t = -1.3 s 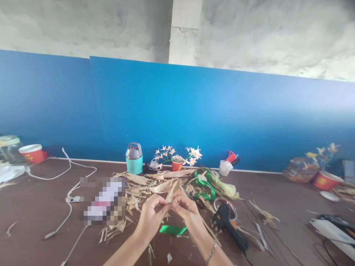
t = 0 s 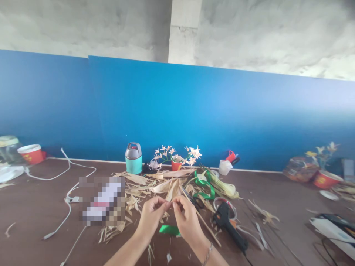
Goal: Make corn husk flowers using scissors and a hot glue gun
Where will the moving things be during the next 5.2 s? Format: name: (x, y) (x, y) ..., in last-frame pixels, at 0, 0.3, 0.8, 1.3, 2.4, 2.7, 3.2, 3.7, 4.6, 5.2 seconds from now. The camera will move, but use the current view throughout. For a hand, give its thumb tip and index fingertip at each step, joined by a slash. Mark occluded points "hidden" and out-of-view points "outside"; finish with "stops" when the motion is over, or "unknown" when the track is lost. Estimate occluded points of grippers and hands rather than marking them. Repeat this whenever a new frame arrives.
left hand: (170, 202)/(168, 209) (169, 199)/(167, 209) (171, 203)/(167, 215) (173, 204)/(171, 217) (175, 207)/(172, 217) (177, 209)/(173, 217) (174, 207)/(173, 217) (176, 208)/(173, 217) (178, 214)/(171, 219) (178, 216)/(170, 220)
right hand: (174, 202)/(172, 207) (179, 199)/(182, 212) (174, 199)/(170, 201) (171, 201)/(172, 210) (174, 200)/(178, 210) (174, 198)/(181, 209) (174, 203)/(174, 212) (174, 203)/(173, 210) (171, 202)/(178, 212) (171, 201)/(179, 211)

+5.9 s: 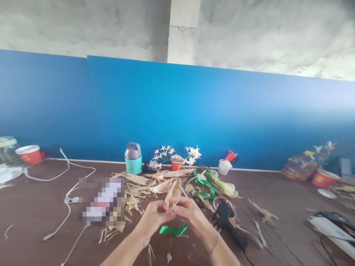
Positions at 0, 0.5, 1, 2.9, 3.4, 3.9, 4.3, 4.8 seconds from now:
black hot glue gun: (227, 222) (227, 222) (227, 222) (183, 209) (187, 207) (191, 205) (195, 199) (192, 200)
small corn husk piece: (172, 208) (171, 208) (175, 207) (165, 197) (167, 198) (167, 201) (174, 210) (176, 210)
left hand: (177, 213)/(168, 217) (181, 214)/(169, 217) (178, 211)/(174, 215) (167, 198)/(163, 202) (168, 198)/(164, 204) (169, 202)/(166, 206) (172, 213)/(172, 215) (178, 209)/(177, 221)
right hand: (174, 207)/(171, 202) (171, 202)/(180, 211) (175, 198)/(183, 208) (181, 216)/(185, 205) unknown

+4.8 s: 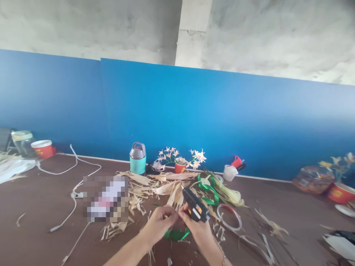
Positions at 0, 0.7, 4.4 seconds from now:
small corn husk piece: (178, 214) (179, 215) (168, 201)
left hand: (181, 213)/(179, 225) (173, 219)/(179, 222) (166, 200)/(168, 207)

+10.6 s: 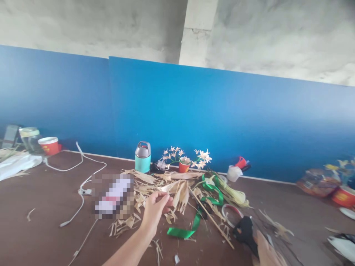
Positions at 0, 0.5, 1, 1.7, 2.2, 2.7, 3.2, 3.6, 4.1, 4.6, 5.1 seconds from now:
black hot glue gun: hidden (243, 238) (239, 232) stops
small corn husk piece: (166, 194) (167, 195) (167, 194) (166, 194) (168, 194) (174, 199) (175, 203) (177, 202) (179, 204) stops
left hand: (170, 194)/(168, 196) (170, 193)/(168, 196) (169, 193)/(167, 196) (168, 193)/(167, 196) (169, 194)/(168, 197) (175, 198)/(172, 202) (176, 198)/(172, 203) (176, 198)/(172, 203) (176, 202)/(174, 206) (178, 206)/(176, 210) (179, 207)/(176, 212)

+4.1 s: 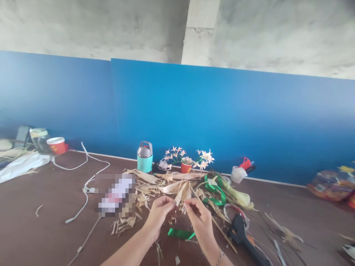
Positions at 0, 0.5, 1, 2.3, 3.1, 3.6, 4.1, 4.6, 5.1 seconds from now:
left hand: (177, 203)/(174, 206) (178, 206)/(176, 210) (180, 207)/(177, 212) (179, 212)/(178, 213) (180, 211)/(178, 213) (182, 210)/(178, 213) (182, 208)/(177, 213) (181, 209)/(177, 214) (181, 212)/(177, 214)
right hand: (186, 204)/(185, 205) (186, 203)/(184, 205) (187, 203)/(184, 204) (187, 202)/(187, 198) (188, 203)/(187, 199) (188, 204)/(187, 200) (187, 204)/(186, 200) (186, 204)/(185, 201) (186, 204)/(185, 203)

